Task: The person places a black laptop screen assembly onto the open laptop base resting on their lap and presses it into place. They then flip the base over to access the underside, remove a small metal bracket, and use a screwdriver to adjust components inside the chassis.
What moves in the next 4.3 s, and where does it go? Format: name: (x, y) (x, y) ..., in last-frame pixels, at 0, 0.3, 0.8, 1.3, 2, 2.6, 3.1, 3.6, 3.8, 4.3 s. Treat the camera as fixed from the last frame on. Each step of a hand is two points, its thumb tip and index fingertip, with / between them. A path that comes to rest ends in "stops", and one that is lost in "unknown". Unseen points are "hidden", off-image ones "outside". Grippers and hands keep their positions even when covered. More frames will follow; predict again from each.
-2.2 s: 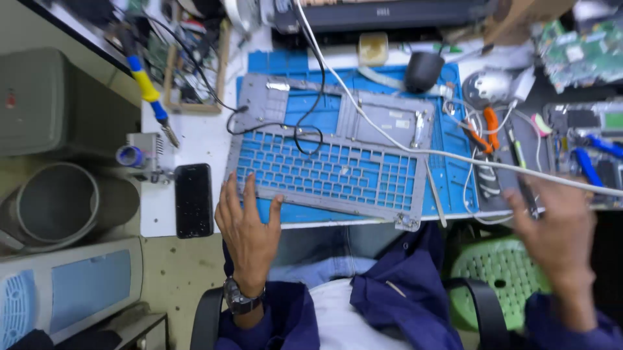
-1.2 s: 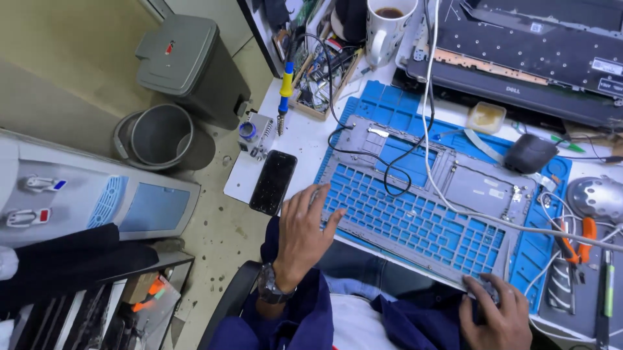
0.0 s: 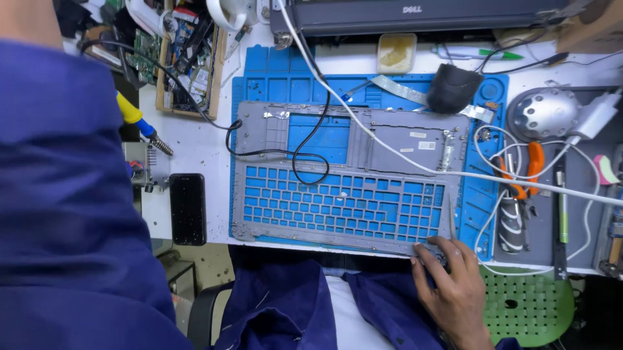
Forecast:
white mug with circle pattern: (232, 10) (232, 10) (232, 10) (232, 10) outside outside (220, 140) outside outside outside
left hand: (249, 35)/outside (277, 131)/(280, 85) (328, 301)/(339, 280) (304, 292)/(311, 276) (205, 21)/(204, 5) (182, 12)/(202, 43) (187, 207)/(178, 227) outside outside outside
right hand: (416, 257)/(418, 246) (448, 264)/(452, 251) (429, 7)/outside (394, 10)/outside (432, 167)/(433, 154) outside outside outside outside/(496, 349) outside/(499, 332)

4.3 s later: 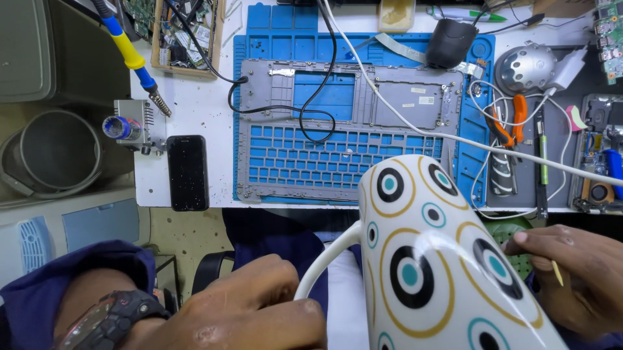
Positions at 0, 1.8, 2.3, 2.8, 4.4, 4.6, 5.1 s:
white mug with circle pattern: (443, 262) hidden hidden hidden outside stops
wooden toothpick: (558, 273) (552, 256) (541, 268) hidden hidden hidden hidden
right hand: (540, 260)/(519, 236) (539, 246)/(516, 226) (531, 260)/(509, 238) (457, 334)/(464, 317) outside outside outside

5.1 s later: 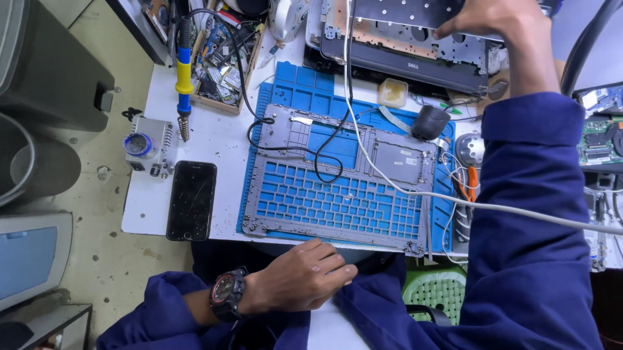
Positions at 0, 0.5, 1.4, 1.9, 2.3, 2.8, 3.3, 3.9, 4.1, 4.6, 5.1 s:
black laptop keyboard: (423, 12) (433, 94) (449, 244) outside (397, 264) (360, 212) (351, 204) (347, 196) stops
left hand: (348, 278)/(350, 272) (352, 285)/(351, 277) (352, 278)/(357, 266) (332, 239)/(336, 213) (291, 177)/(328, 160) (279, 165)/(329, 144) (267, 176)/(316, 152) (244, 209)/(278, 182) (242, 207)/(274, 179) (259, 208)/(281, 182) (286, 233)/(279, 216)

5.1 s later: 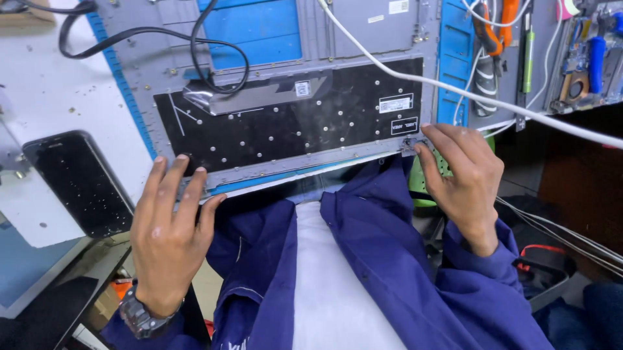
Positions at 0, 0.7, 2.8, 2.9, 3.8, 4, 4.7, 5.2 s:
grey laptop palmrest frame: (287, 70) (297, 64) (274, 83) (283, 81) (293, 77) (286, 82) stops
left hand: (222, 192)/(203, 174) (273, 185)/(253, 145) (192, 197)/(180, 192) (189, 197)/(179, 191) (228, 200)/(218, 189) (270, 201)/(255, 174) (268, 181)/(273, 172) (265, 178)/(268, 171)
right hand: (414, 142)/(420, 131) (405, 135)/(407, 119) unknown

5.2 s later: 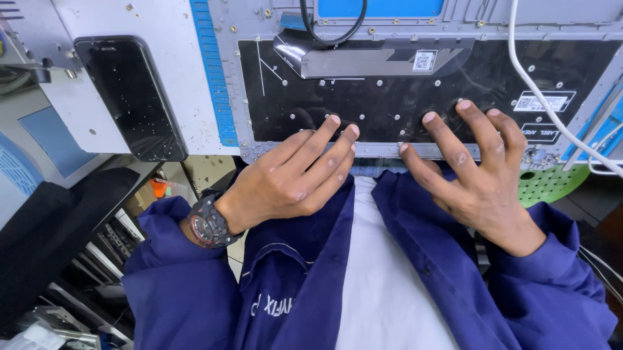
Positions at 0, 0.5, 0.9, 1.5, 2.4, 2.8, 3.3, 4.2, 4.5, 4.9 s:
black laptop keyboard: (414, 92) (413, 90) (414, 90) (413, 89) (408, 88) (420, 92) (420, 100) (431, 100) stops
left hand: (346, 161)/(349, 151) (336, 165)/(353, 140) (298, 159)/(292, 150) (301, 151)/(306, 144) (275, 157)/(262, 144) (304, 160)/(280, 134) (295, 114)/(279, 79) (302, 109)/(284, 73) (334, 127)/(316, 86) (295, 43)/outside
right hand: (412, 146)/(404, 147) (407, 146)/(403, 144) (404, 146)/(408, 145) (404, 148)/(407, 146) (411, 149)/(407, 143) (426, 165)/(430, 143) (475, 140)/(480, 119) (485, 134)/(490, 118) (483, 138)/(489, 119) (482, 142)/(490, 118)

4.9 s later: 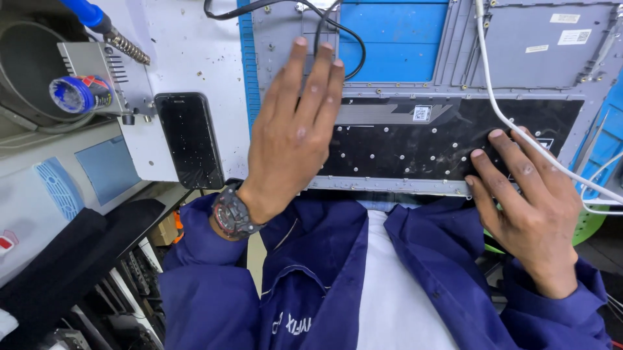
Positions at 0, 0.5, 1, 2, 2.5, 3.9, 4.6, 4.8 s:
black laptop keyboard: (423, 138) (424, 137) (425, 138) (452, 138) (453, 137) (454, 136) (460, 138) (452, 136)
left hand: (313, 94)/(337, 63) (353, 107)/(352, 93) (330, 89)/(347, 88) (351, 91)/(355, 94) (369, 89)/(355, 89) (367, 94)/(359, 93) (418, 122)/(380, 100) (382, 100)/(379, 79)

